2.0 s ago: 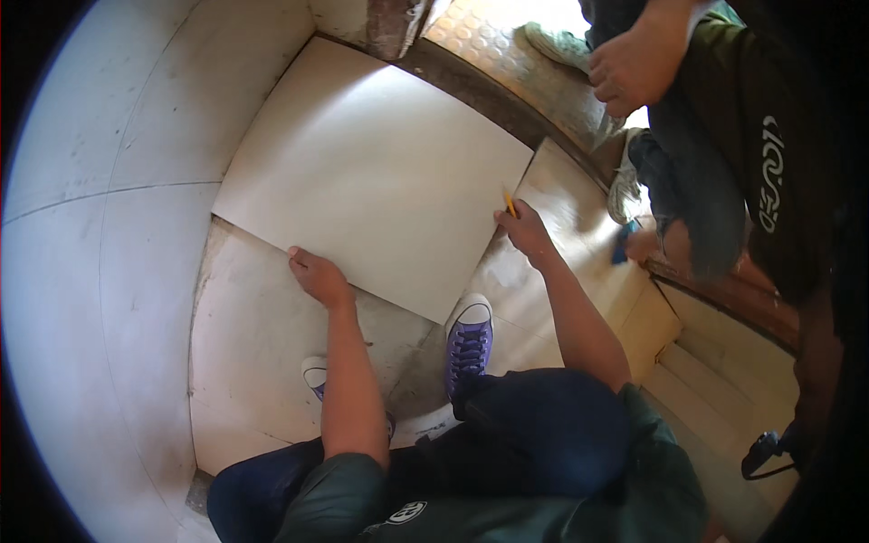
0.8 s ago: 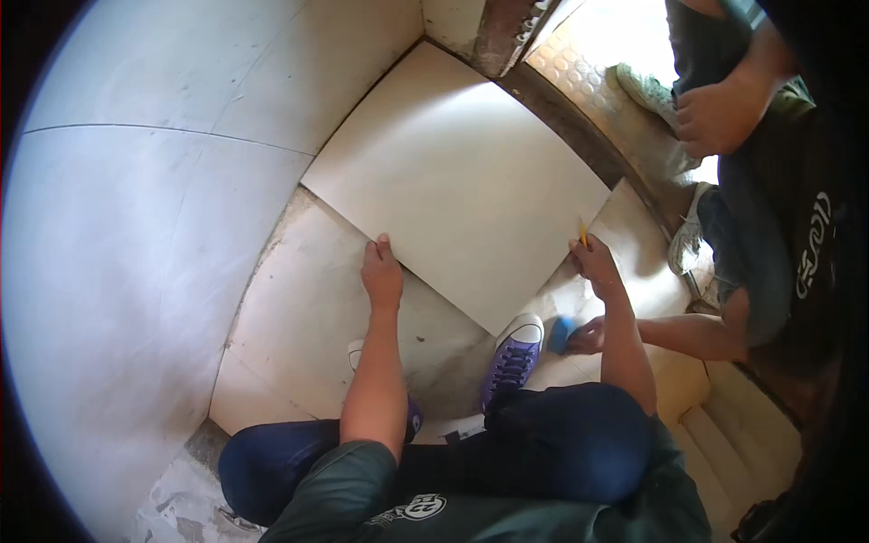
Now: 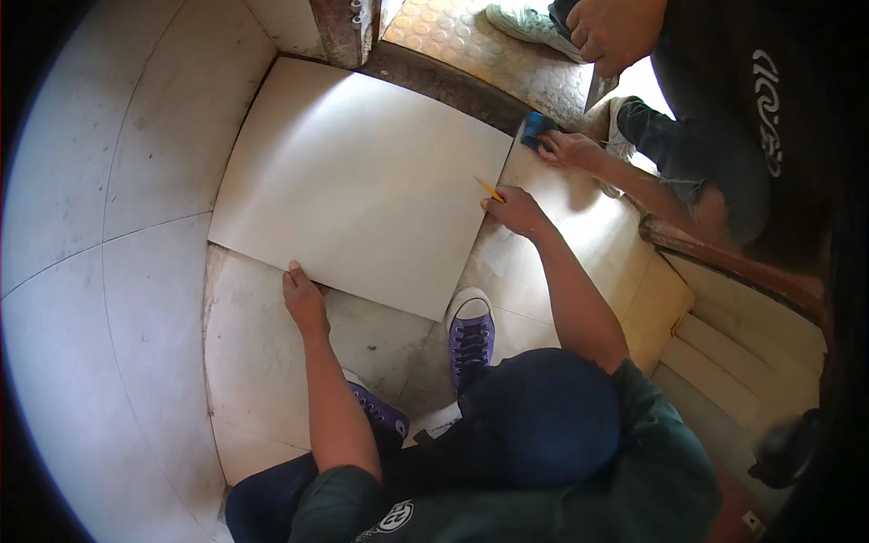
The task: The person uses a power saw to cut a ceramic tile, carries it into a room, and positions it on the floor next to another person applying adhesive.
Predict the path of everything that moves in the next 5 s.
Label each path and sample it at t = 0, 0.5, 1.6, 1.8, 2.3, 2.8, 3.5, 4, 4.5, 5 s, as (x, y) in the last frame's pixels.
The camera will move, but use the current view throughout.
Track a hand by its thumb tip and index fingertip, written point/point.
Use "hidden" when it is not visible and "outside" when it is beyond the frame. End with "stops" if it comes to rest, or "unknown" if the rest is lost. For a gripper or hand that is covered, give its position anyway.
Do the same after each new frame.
yellow pencil: (492, 191) (479, 187) (485, 110) (482, 110) (481, 112) (447, 101) (433, 89) (431, 88) (426, 89) (421, 88)
left hand: (292, 262)/(304, 266) (289, 262)/(305, 267) (293, 258)/(315, 273) (298, 260)/(318, 278) (298, 260)/(312, 277) (317, 275)/(321, 289) (311, 276)/(319, 290) (315, 276)/(321, 292) (320, 277)/(325, 294) (324, 282)/(327, 298)
right hand: (484, 202)/(491, 207) (481, 199)/(491, 212) (468, 131)/(488, 122) (465, 131)/(487, 125) (463, 131)/(483, 120) (436, 120)/(452, 104) (419, 115)/(440, 105) (415, 114)/(439, 107) (406, 116)/(435, 103) (402, 115)/(433, 103)

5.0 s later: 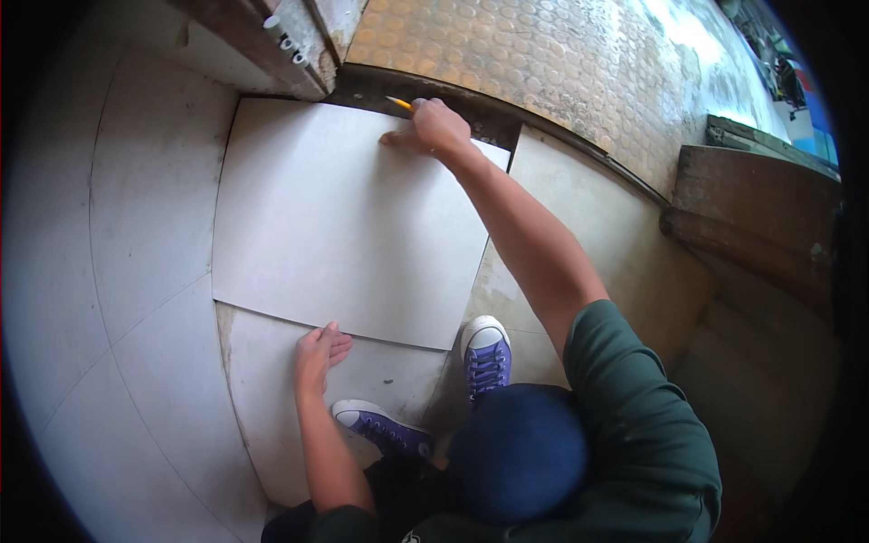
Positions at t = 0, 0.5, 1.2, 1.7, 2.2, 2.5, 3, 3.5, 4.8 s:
large white ceramic tile: (353, 217) (335, 219) (359, 217) (348, 222) (347, 217) (337, 223) (338, 221) (343, 217) (342, 227)
yellow pencil: (402, 103) (403, 99) (399, 100) (404, 101) (417, 100) (415, 102) (416, 101) (398, 86) hidden
right hand: (385, 139)/(419, 117) (388, 138)/(419, 115) (386, 137)/(411, 119) (392, 141)/(420, 118) (402, 140)/(429, 112) (398, 139)/(426, 117) (399, 137)/(426, 114) (397, 105)/(413, 106) (401, 60)/(387, 75)

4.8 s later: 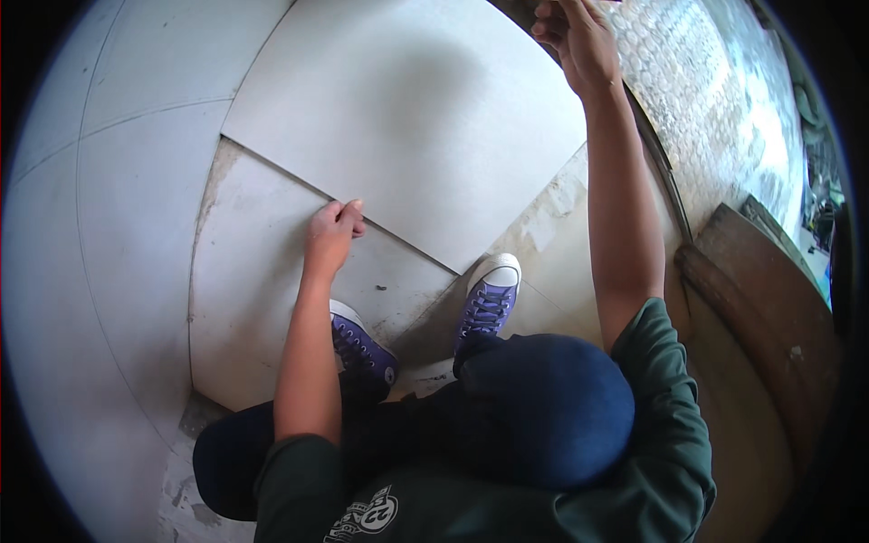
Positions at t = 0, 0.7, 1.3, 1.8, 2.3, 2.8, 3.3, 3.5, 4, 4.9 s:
yellow pencil: hidden (445, 3) (500, 16) (499, 5) stops
right hand: outside (435, 2)/(422, 13) (482, 4)/(478, 2) outside outside outside outside outside outside outside

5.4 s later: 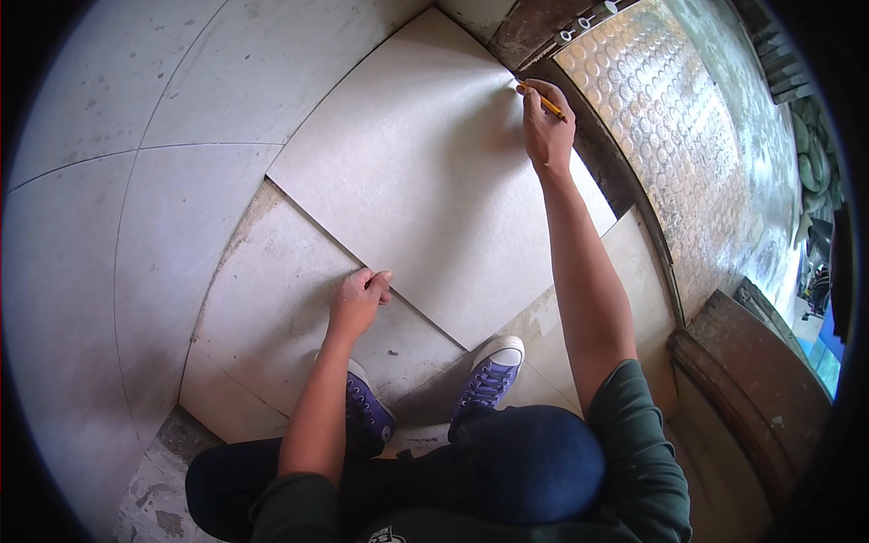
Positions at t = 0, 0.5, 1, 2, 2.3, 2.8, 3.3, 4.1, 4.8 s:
large white ceramic tile: (443, 172) (441, 172) (443, 174) (444, 175) (444, 175) (443, 174) (470, 181) (495, 239) (519, 265)
yellow pencil: (543, 100) (538, 101) (575, 136) (565, 134) (569, 151) (571, 147) (578, 144) (624, 204) (643, 249)
left hand: (388, 274)/(383, 289) (388, 274)/(381, 291) (389, 273)/(383, 291) (388, 273)/(384, 287) (388, 273)/(384, 287) (388, 276)/(389, 288) (390, 272)/(384, 277) (388, 325)/(415, 310) (409, 343)/(433, 314)
right hand: (532, 89)/(527, 84) (524, 90)/(516, 84) (566, 128)/(565, 113) (548, 130)/(560, 113) (548, 150)/(564, 134) (544, 142)/(566, 131) (553, 132)/(574, 135) (601, 182)/(615, 192) (624, 230)/(631, 235)

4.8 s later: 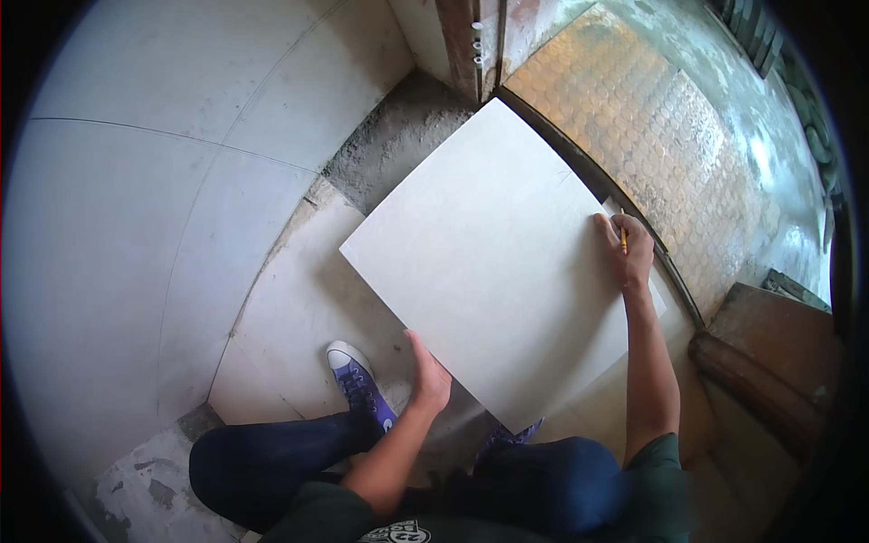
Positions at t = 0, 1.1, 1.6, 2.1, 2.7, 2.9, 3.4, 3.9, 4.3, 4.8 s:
large white ceramic tile: (500, 261) (512, 281) (512, 283) (512, 283) (502, 283) (504, 282) (513, 284) (509, 285) (519, 291) (520, 286)
yellow pencil: (623, 235) (618, 270) (612, 274) (610, 274) (578, 226) (598, 224) (624, 290) (586, 393) (597, 393) (605, 388)
left hand: (405, 332)/(434, 316) (415, 324)/(427, 333) (412, 326)/(417, 335) (412, 326)/(419, 335) (412, 326)/(411, 331) (412, 326)/(408, 333) (416, 325)/(411, 333) (411, 332)/(418, 336) (408, 326)/(428, 316) (390, 302)/(414, 290)
right hand: (597, 218)/(611, 226) (610, 257)/(611, 255) (604, 268)/(610, 258) (604, 267)/(610, 258) (571, 226)/(577, 209) (581, 218)/(595, 210) (612, 267)/(615, 275) (584, 378)/(581, 379) (600, 375)/(594, 375) (607, 369)/(601, 374)

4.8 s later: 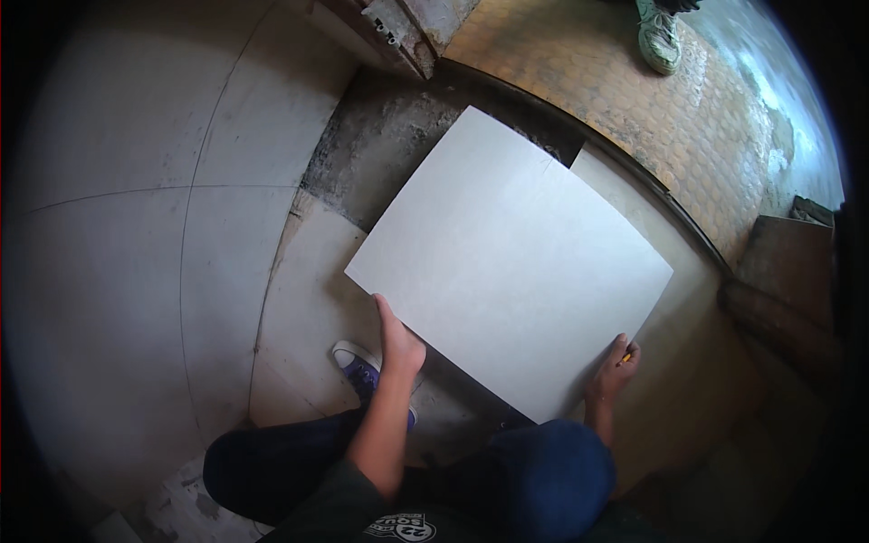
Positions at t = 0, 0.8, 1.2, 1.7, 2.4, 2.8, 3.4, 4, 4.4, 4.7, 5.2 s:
large white ceramic tile: (509, 258) (499, 213) (496, 207) (504, 201) (501, 211) (505, 208) (500, 203) (509, 210) (499, 202) stops
yellow pencil: (626, 358) (615, 307) (614, 299) (619, 294) (616, 285) (621, 286) (625, 285) (619, 287) (645, 266) (550, 170) (453, 89)
left hand: (376, 295)/(404, 280) (362, 248)/(371, 253) (363, 242)/(376, 248) (361, 237)/(377, 236) (361, 243)/(376, 245) (372, 244)/(386, 240) (381, 241)/(389, 258) (384, 241)/(383, 258) (396, 241)/(399, 260) (399, 244)/(403, 266) (410, 255)/(406, 271)
right hand: (625, 336)/(620, 342) (612, 284)/(612, 284) (606, 284)/(610, 281) (601, 281)/(618, 277) (598, 277)/(617, 270) (599, 278)/(621, 269) (599, 277)/(623, 271) (593, 281)/(619, 271) (641, 247)/(645, 235) (541, 157)/(536, 150) (443, 90)/(442, 86)

